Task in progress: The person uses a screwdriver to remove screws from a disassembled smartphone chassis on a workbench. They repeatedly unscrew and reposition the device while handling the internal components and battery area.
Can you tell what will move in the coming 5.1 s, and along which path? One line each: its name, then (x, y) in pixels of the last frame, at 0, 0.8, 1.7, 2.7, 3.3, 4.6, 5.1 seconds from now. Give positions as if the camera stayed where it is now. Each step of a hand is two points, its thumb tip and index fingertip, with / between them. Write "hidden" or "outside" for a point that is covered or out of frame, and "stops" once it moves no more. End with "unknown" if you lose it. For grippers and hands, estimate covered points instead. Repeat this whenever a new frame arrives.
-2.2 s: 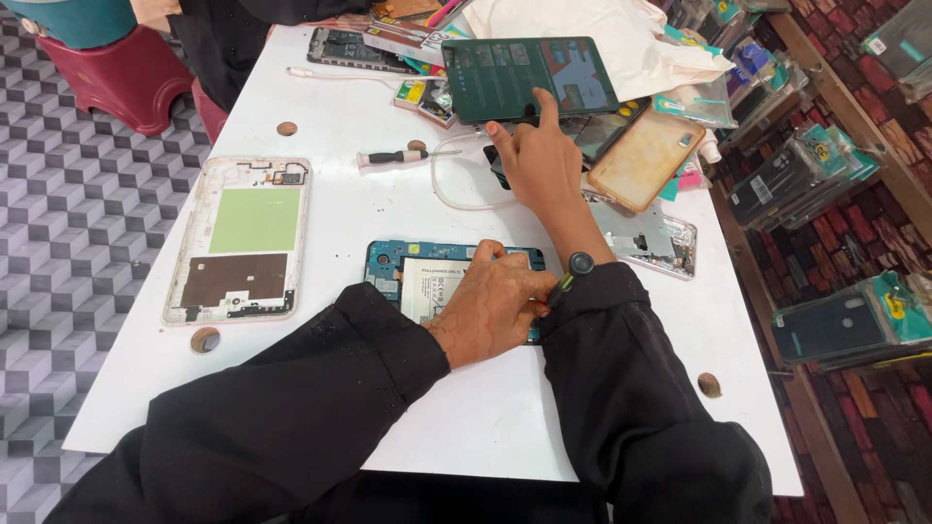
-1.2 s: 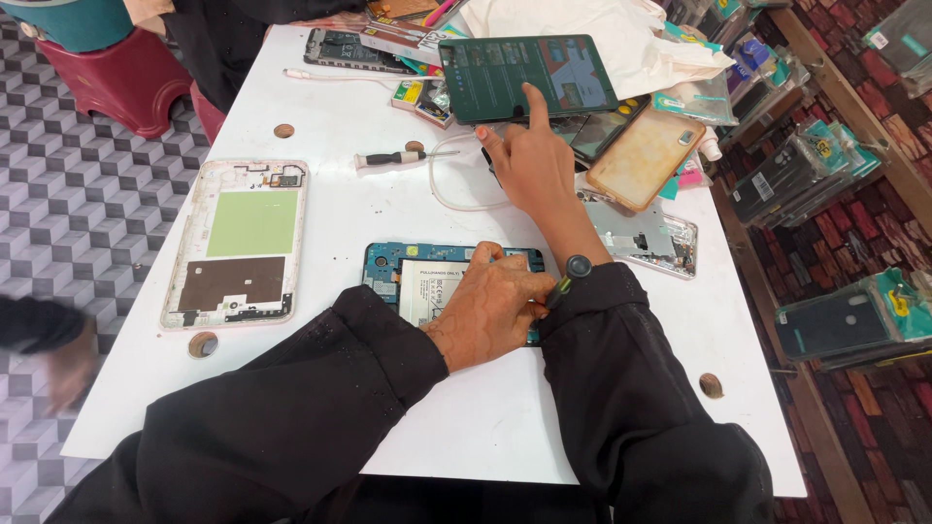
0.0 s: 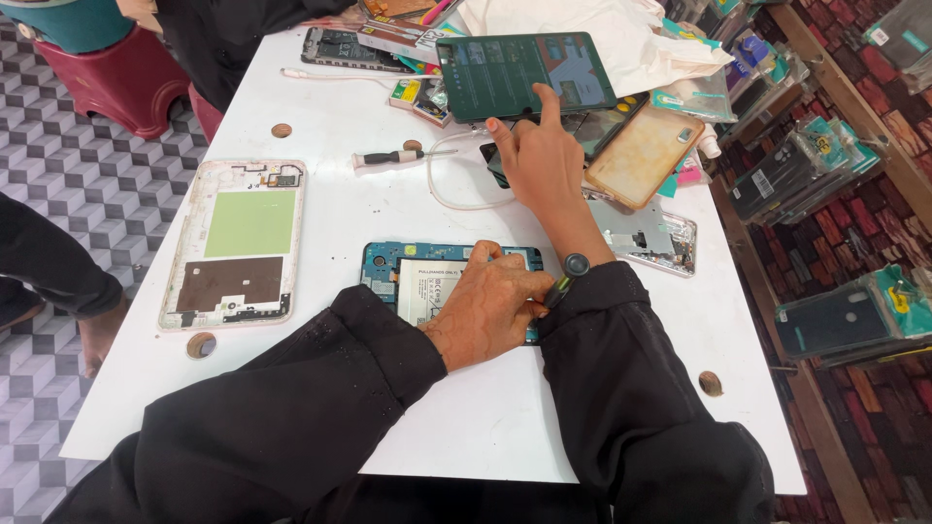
right hand: (491, 123)/(519, 156) (480, 134)/(510, 162) (484, 131)/(518, 160) (459, 155)/(501, 175) (453, 157)/(497, 174) (579, 272)/(540, 236) (593, 288)/(584, 264)

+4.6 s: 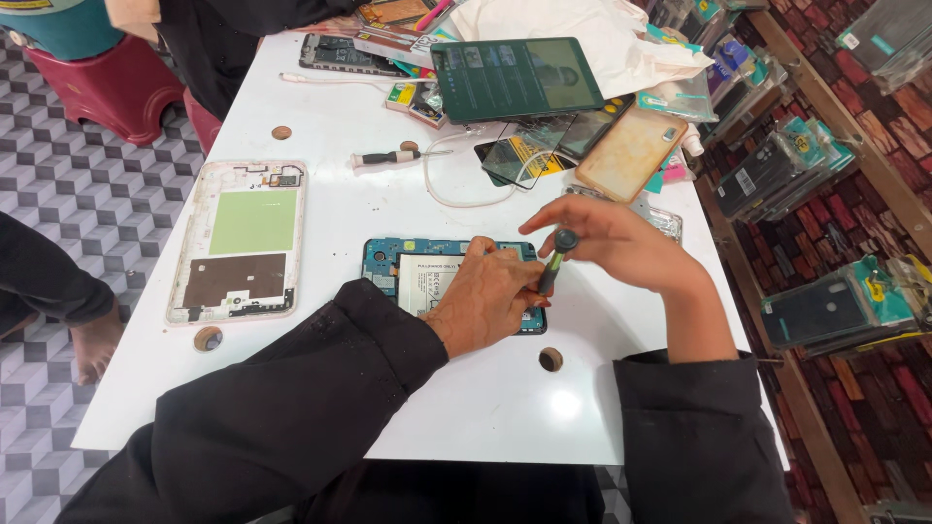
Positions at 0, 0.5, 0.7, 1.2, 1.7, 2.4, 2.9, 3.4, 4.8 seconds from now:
left hand: (535, 301)/(539, 299) (545, 302)/(540, 299) (546, 307)/(542, 296) (541, 306)/(536, 299) (508, 276)/(523, 263) (353, 195)/(362, 195) (347, 198)/(357, 205) (335, 199)/(350, 202) (347, 202)/(357, 200)
right hand: (566, 257)/(528, 222) (580, 271)/(570, 247) (581, 274)/(579, 247) (579, 288)/(567, 226) (557, 253)/(565, 212) (534, 287)/(572, 222) (540, 271)/(562, 216) (529, 280)/(565, 215) (535, 281)/(580, 214)

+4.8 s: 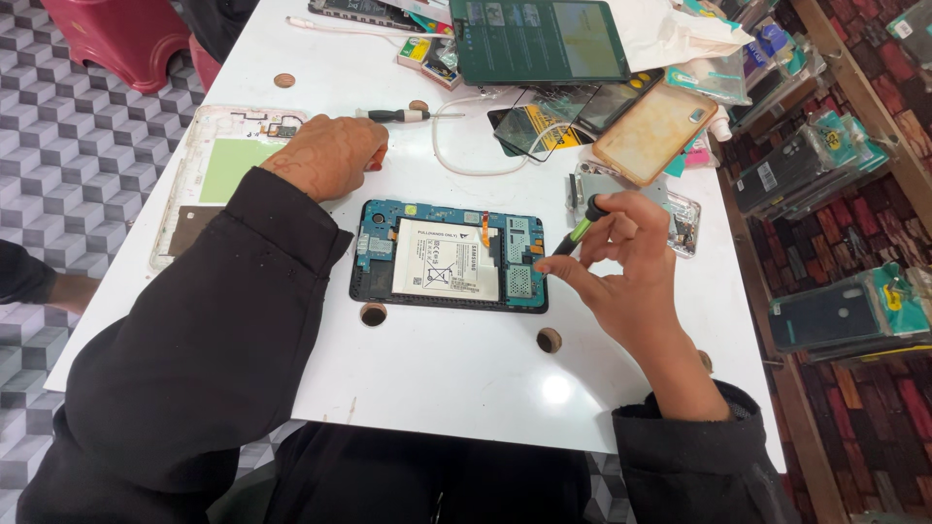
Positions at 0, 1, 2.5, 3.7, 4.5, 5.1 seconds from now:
black and green screwdriver: (575, 236) (583, 225) (585, 224) (565, 248) (559, 251) (553, 250)
left hand: (359, 163)/(369, 162) (357, 169)/(368, 157) (508, 311)/(522, 283) (513, 316)/(525, 284) (508, 312)/(518, 284) (506, 311)/(518, 284)
right hand: (549, 260)/(604, 194) (566, 242)/(615, 188) (571, 242)/(620, 190) (557, 257)/(564, 201) (561, 264)/(555, 229) (558, 262)/(551, 235)

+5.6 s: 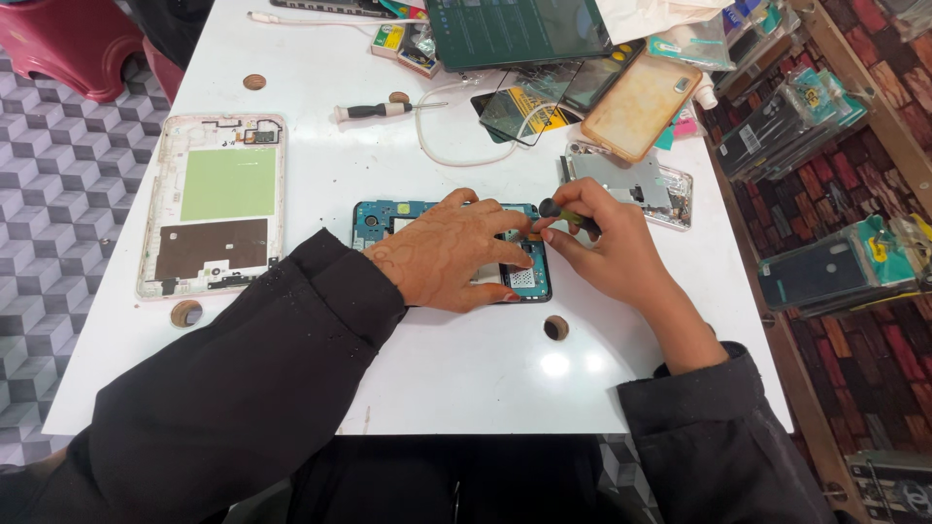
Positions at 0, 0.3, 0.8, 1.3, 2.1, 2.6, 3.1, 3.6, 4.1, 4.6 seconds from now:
black and green screwdriver: (572, 218) (567, 220) (568, 216) (567, 213) (568, 209) (562, 201) (553, 198) (524, 216) (503, 225) (505, 223)
left hand: (508, 306)/(522, 275) (508, 307)/(521, 275) (508, 307)/(521, 275) (507, 306)/(523, 273) (510, 306)/(522, 276) (504, 301)/(521, 274) (454, 285)/(472, 187) (464, 291)/(477, 193) (476, 291)/(482, 203) (478, 292)/(481, 206)
right hand: (548, 233)/(559, 206) (538, 238)/(554, 208) (545, 229)/(567, 197) (543, 238)/(569, 200) (539, 237)/(566, 206) (541, 239)/(553, 204) (532, 238)/(543, 216) (492, 231)/(502, 209) (479, 241)/(487, 220) (481, 246)/(484, 221)

